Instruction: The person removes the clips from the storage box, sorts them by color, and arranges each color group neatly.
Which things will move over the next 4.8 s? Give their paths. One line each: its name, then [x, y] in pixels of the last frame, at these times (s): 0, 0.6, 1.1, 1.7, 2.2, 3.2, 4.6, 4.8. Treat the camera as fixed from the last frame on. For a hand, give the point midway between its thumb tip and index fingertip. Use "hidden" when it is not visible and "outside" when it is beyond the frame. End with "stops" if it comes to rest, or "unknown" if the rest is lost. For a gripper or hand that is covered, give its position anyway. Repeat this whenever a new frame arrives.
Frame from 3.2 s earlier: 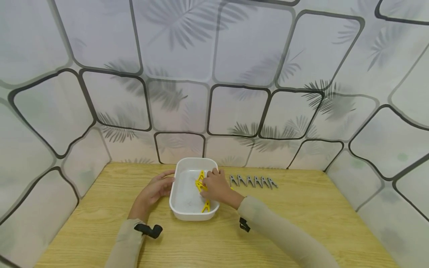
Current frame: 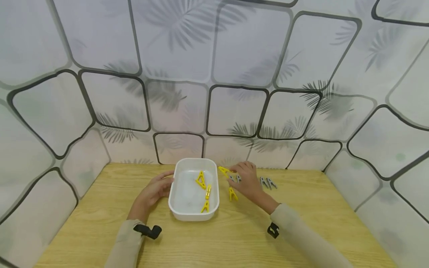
yellow clothes clip: [224, 171] [243, 178] [244, 187] [242, 191] [241, 192] [240, 192] hidden hidden
right hand: [228, 175] [246, 183] [245, 192] [243, 196] [242, 198] [240, 192] [210, 182] [208, 185]

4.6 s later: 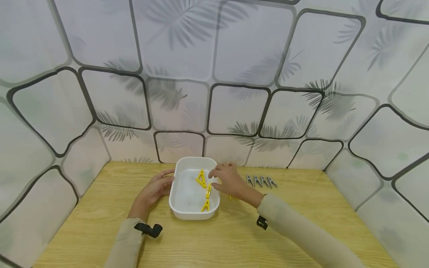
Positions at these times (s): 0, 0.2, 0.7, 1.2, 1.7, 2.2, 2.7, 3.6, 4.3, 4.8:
yellow clothes clip: [208, 192] [208, 192] [209, 190] [208, 191] [202, 193] [196, 193] [199, 181] [248, 176] [251, 188] [250, 192]
right hand: [210, 181] [209, 184] [209, 185] [209, 187] [207, 191] [200, 191] [204, 181] [251, 180] [254, 191] [255, 196]

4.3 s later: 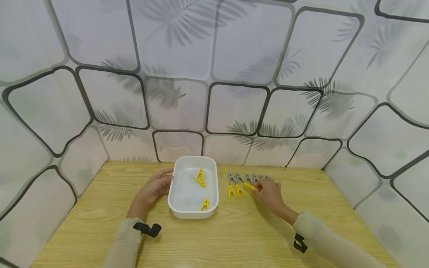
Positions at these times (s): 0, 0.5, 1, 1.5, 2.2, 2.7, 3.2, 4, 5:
right hand: [253, 190] [254, 195] [253, 196] [250, 198] [249, 192] [235, 183] [215, 175] [203, 175] [203, 179]

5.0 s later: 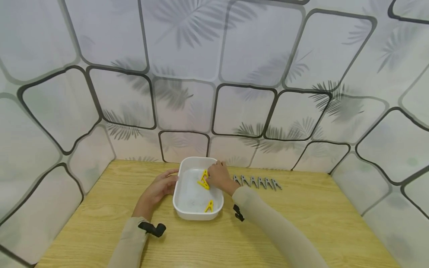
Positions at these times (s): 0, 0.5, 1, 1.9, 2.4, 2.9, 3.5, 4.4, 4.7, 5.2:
yellow clothes clip: [204, 176] [202, 178] [200, 179] [197, 170] [203, 164] [236, 169] [260, 180] [261, 194] stops
right hand: [208, 180] [209, 179] [208, 178] [204, 171] [210, 165] [241, 171] [265, 184] [268, 198] stops

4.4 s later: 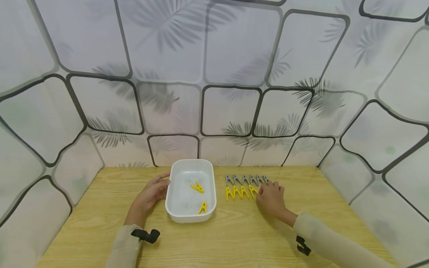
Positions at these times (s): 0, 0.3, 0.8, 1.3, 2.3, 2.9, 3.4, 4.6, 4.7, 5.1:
yellow clothes clip: [198, 188] [198, 188] [198, 188] [198, 188] [198, 188] [196, 187] [195, 188] [201, 182] [205, 180] [229, 176]
right hand: [260, 195] [259, 196] [258, 196] [252, 187] [203, 178] [197, 185] [195, 188] [202, 182] [206, 180] [231, 176]

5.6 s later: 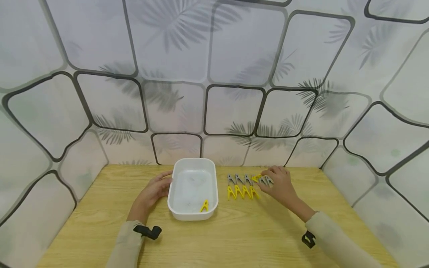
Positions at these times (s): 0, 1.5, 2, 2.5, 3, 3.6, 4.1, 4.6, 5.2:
yellow clothes clip: [257, 178] [263, 191] stops
right hand: [259, 181] [267, 196] [265, 197] [264, 194] [251, 181] [209, 190] [204, 202] [205, 206] [203, 206]

